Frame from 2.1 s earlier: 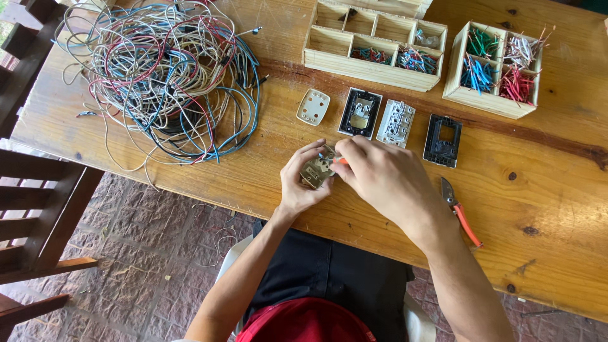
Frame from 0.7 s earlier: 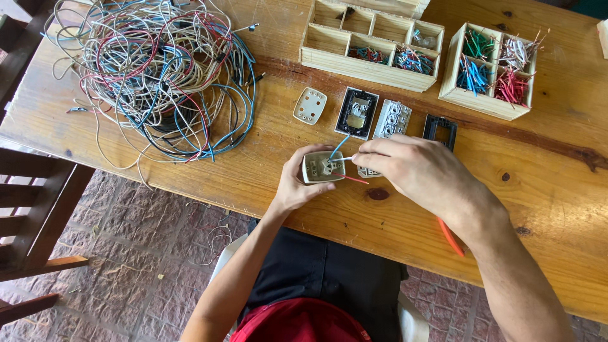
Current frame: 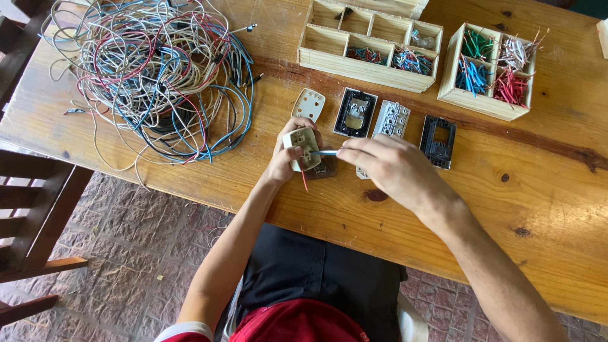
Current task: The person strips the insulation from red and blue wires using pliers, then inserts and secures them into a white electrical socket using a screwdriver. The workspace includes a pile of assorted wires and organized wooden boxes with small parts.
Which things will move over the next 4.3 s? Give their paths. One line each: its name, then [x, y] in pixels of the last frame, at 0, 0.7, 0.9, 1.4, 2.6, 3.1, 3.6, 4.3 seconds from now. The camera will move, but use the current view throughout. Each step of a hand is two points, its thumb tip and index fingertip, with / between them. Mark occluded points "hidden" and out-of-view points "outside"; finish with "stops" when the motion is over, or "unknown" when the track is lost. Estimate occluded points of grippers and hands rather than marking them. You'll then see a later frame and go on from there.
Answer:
small screwdriver: [336, 152] [322, 161] [320, 160] [322, 158] [329, 163] [331, 164] [337, 148] [335, 151]
left hand: [302, 148]/[311, 123] [300, 144]/[320, 139] [297, 140]/[318, 137] [296, 141]/[317, 137] [291, 139]/[316, 135] [290, 139]/[315, 134] [297, 146]/[318, 138] [299, 147]/[319, 137]
right hand: [358, 160]/[340, 153] [339, 166]/[332, 163] [333, 168]/[328, 165] [331, 163]/[329, 159] [314, 160]/[321, 161] [316, 163]/[323, 158] [350, 155]/[341, 148] [352, 153]/[337, 152]

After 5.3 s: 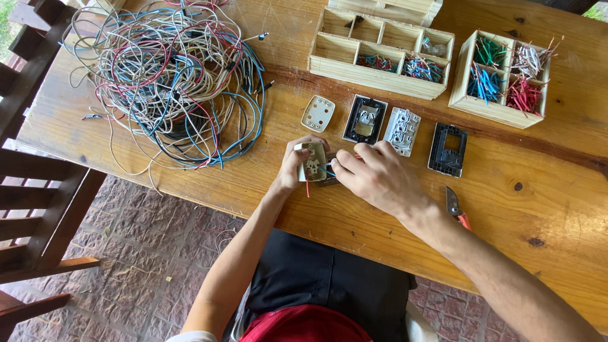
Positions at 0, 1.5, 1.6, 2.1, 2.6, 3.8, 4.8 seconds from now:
small screwdriver: [333, 163] [363, 143] [362, 163] [337, 168] [333, 164] [335, 161] [397, 179]
left hand: [310, 153]/[330, 146] [309, 159]/[327, 148] [306, 155]/[326, 145] [295, 153]/[317, 137] [296, 152]/[313, 134] [307, 156]/[322, 140] [291, 158]/[304, 134]
right hand: [346, 163]/[345, 166] [354, 160]/[361, 161] [343, 168]/[351, 160] [323, 168]/[328, 164] [320, 163]/[326, 160] [344, 164]/[342, 167] [369, 176]/[374, 177]

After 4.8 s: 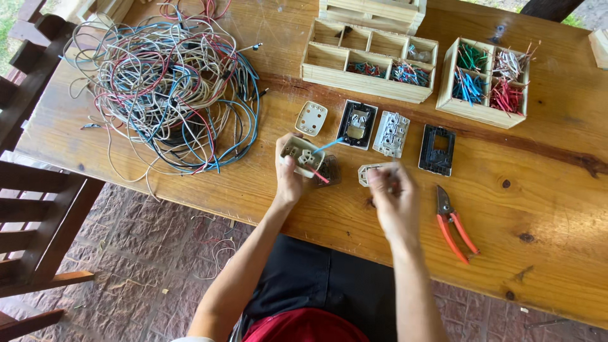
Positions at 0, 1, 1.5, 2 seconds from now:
white electrical socket with red and blue wires: [303, 157] [343, 168] [343, 173] [345, 179]
small screwdriver: [390, 177] [382, 167] [381, 167] [381, 174]
left hand: [288, 160]/[300, 138] [334, 163]/[336, 139] [331, 158]/[340, 156] [351, 213]/[339, 152]
right hand: [363, 175]/[369, 176] [356, 167]/[360, 158] [356, 169]/[358, 160] [362, 177]/[360, 172]

